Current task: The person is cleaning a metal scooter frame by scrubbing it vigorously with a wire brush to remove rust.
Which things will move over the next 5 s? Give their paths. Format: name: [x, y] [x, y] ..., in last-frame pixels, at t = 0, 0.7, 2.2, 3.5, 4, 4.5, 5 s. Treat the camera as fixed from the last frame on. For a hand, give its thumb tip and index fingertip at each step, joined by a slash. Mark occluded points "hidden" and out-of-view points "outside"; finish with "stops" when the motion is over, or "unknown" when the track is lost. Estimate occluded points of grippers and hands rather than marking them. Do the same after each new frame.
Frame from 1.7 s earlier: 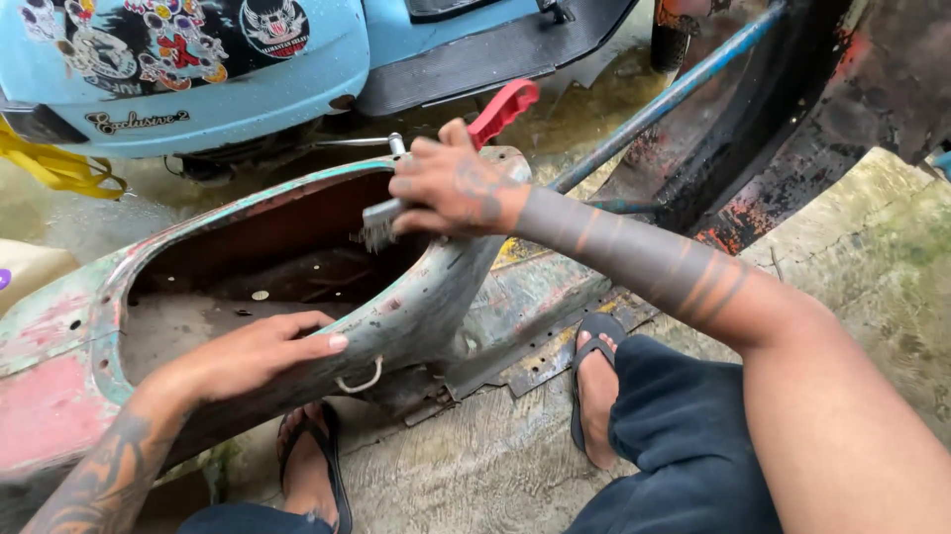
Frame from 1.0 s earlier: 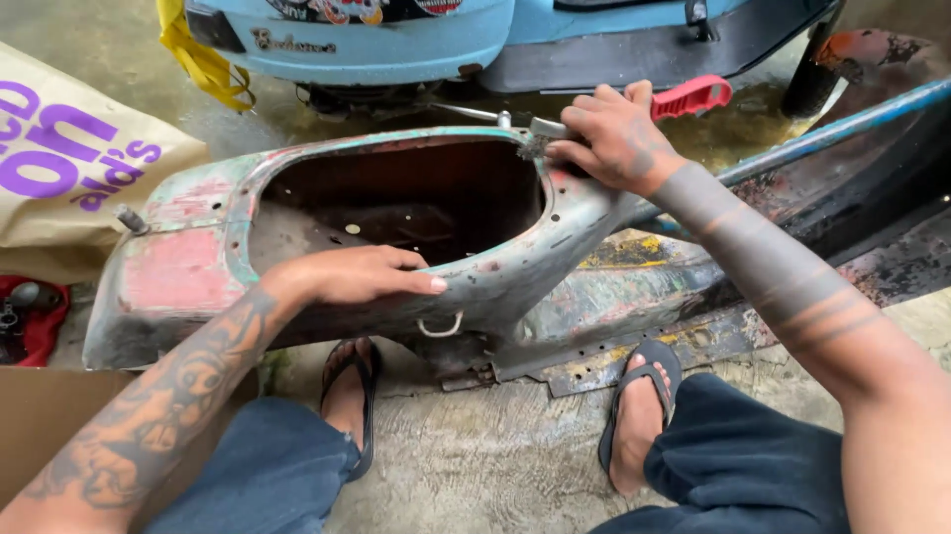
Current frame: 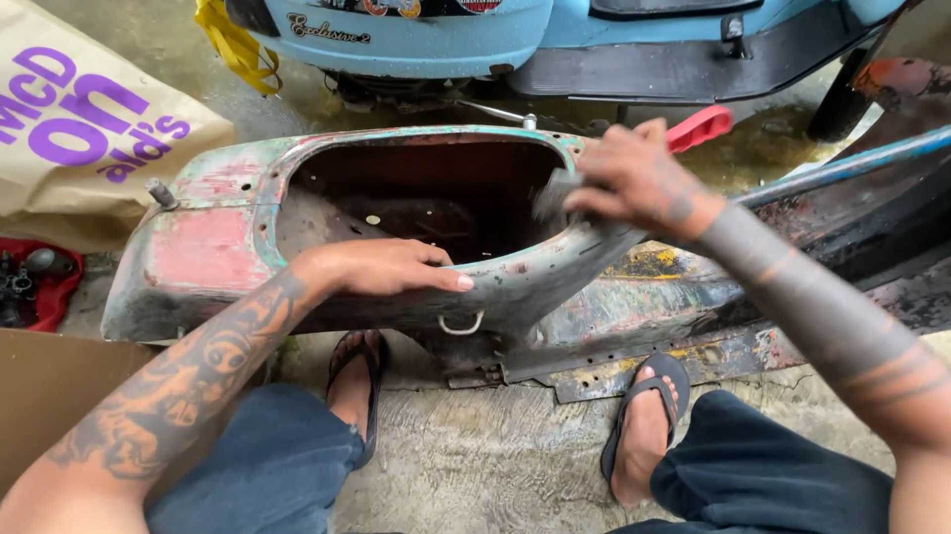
wire brush with red handle: [633, 157] [661, 147] [629, 176] [674, 167] [632, 179] [662, 173] [676, 209]
left hand: [464, 287]/[449, 287] [468, 291]/[452, 289] [451, 303]/[430, 288] [455, 305]/[426, 295] stops
right hand: [558, 209]/[597, 188] [578, 183]/[614, 168] [555, 229]/[589, 207] [579, 201]/[621, 184] [546, 220]/[579, 199] [576, 212]/[605, 196] [590, 248]/[625, 235]

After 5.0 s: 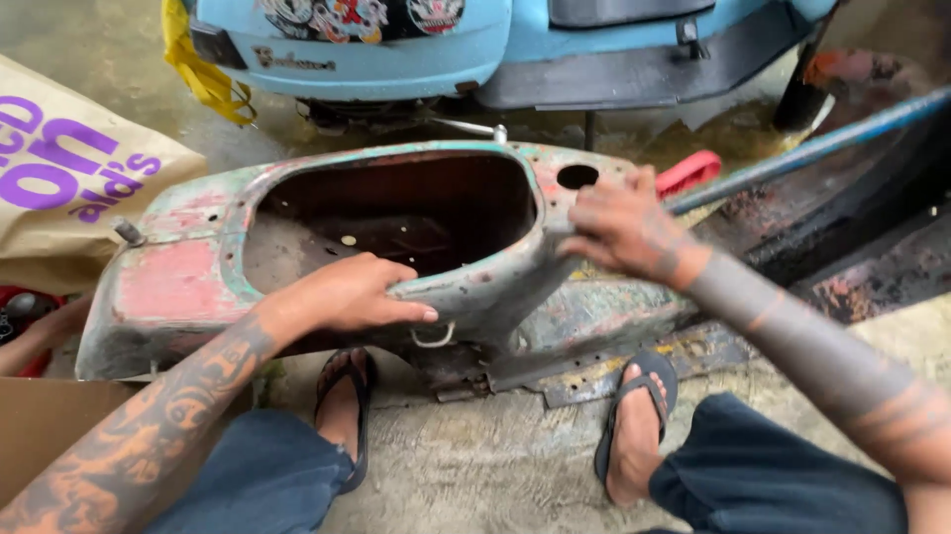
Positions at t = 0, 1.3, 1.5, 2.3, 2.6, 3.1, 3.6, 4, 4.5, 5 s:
wire brush with red handle: [635, 202] [702, 65] [689, 63] [557, 156] [604, 162] [547, 149] [540, 143] [540, 139] [544, 140] [581, 144]
right hand: [556, 247]/[589, 232] [766, 20]/[710, 20] [687, 63]/[677, 66] [578, 184]/[560, 149] [628, 179]/[609, 178] [571, 173]/[554, 157] [555, 173]/[534, 139] [557, 172]/[536, 134] [571, 164]/[548, 130] [602, 161]/[577, 133]

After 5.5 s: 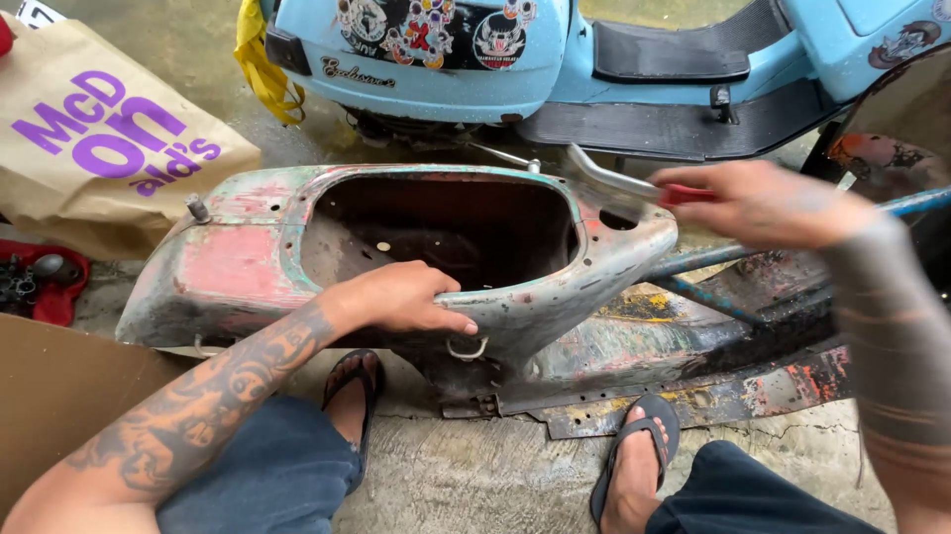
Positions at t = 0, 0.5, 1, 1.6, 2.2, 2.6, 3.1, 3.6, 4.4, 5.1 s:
wire brush with red handle: [654, 193] [664, 201] [654, 198] [595, 186] [673, 194] [625, 226] [636, 153] [622, 182] [599, 189] [607, 193]
right hand: [680, 211]/[655, 192] [685, 215]/[657, 197] [671, 216]/[653, 184] [611, 212]/[596, 173] [693, 208]/[668, 188] [651, 231]/[627, 213] [661, 163]/[645, 158] [634, 185]/[638, 183] [604, 191]/[607, 182] [617, 192]/[629, 189]

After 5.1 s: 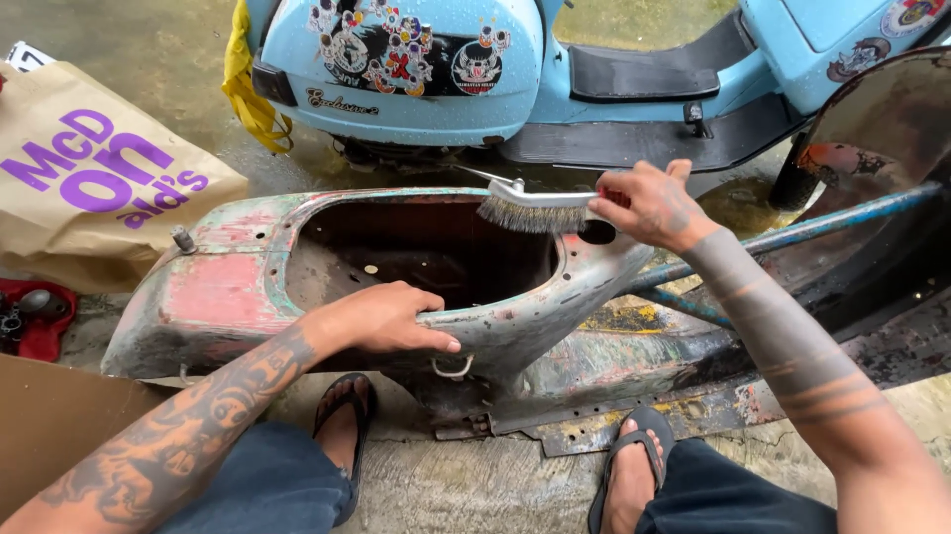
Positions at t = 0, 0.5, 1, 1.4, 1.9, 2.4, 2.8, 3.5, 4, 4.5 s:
wire brush with red handle: [582, 203] [598, 197] [591, 196] [603, 182] [600, 183] [591, 185] [575, 196] [745, 166] [786, 295] [739, 366]
left hand: [451, 347]/[424, 332] [449, 348]/[423, 332] [449, 345]/[424, 328] [448, 346]/[423, 331] [449, 347]/[424, 332] [448, 348]/[424, 332] [450, 346]/[425, 331] [451, 349]/[421, 320] [456, 351]/[401, 326] [457, 344]/[414, 311]
right hand: [591, 203]/[603, 199] [600, 200]/[613, 197] [594, 195]/[607, 197] [606, 188]/[622, 187] [605, 187]/[625, 186] [599, 191]/[618, 189] [584, 197]/[601, 196] [771, 172]/[749, 192] [836, 354]/[826, 277] [780, 429]/[764, 351]

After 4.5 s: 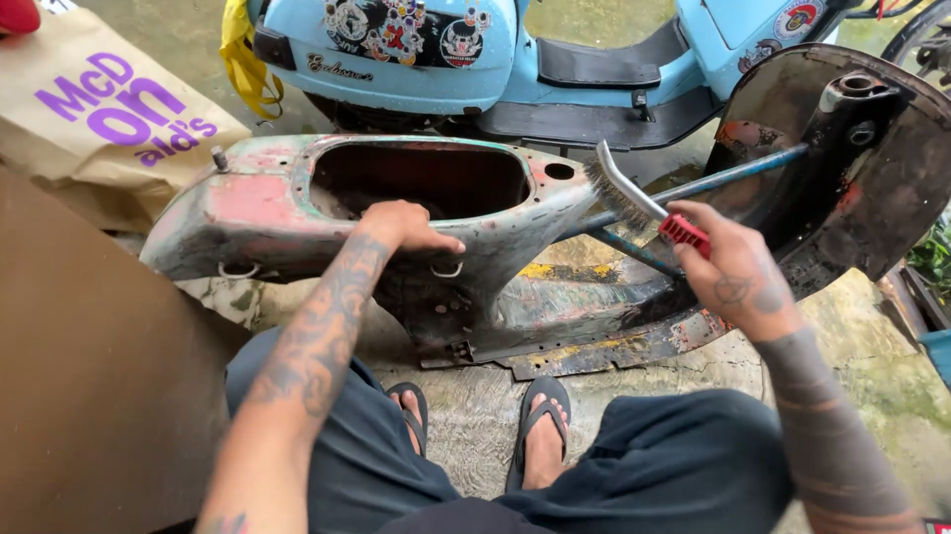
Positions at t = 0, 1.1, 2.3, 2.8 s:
wire brush with red handle: [658, 215] [547, 149] [553, 164] [528, 180]
left hand: [456, 251]/[417, 236] [477, 249]/[447, 252] [476, 246]/[449, 243] [476, 245]/[451, 236]
right hand: [684, 251]/[673, 204] [558, 168]/[552, 157] [567, 188]/[554, 169] [546, 203]/[536, 185]

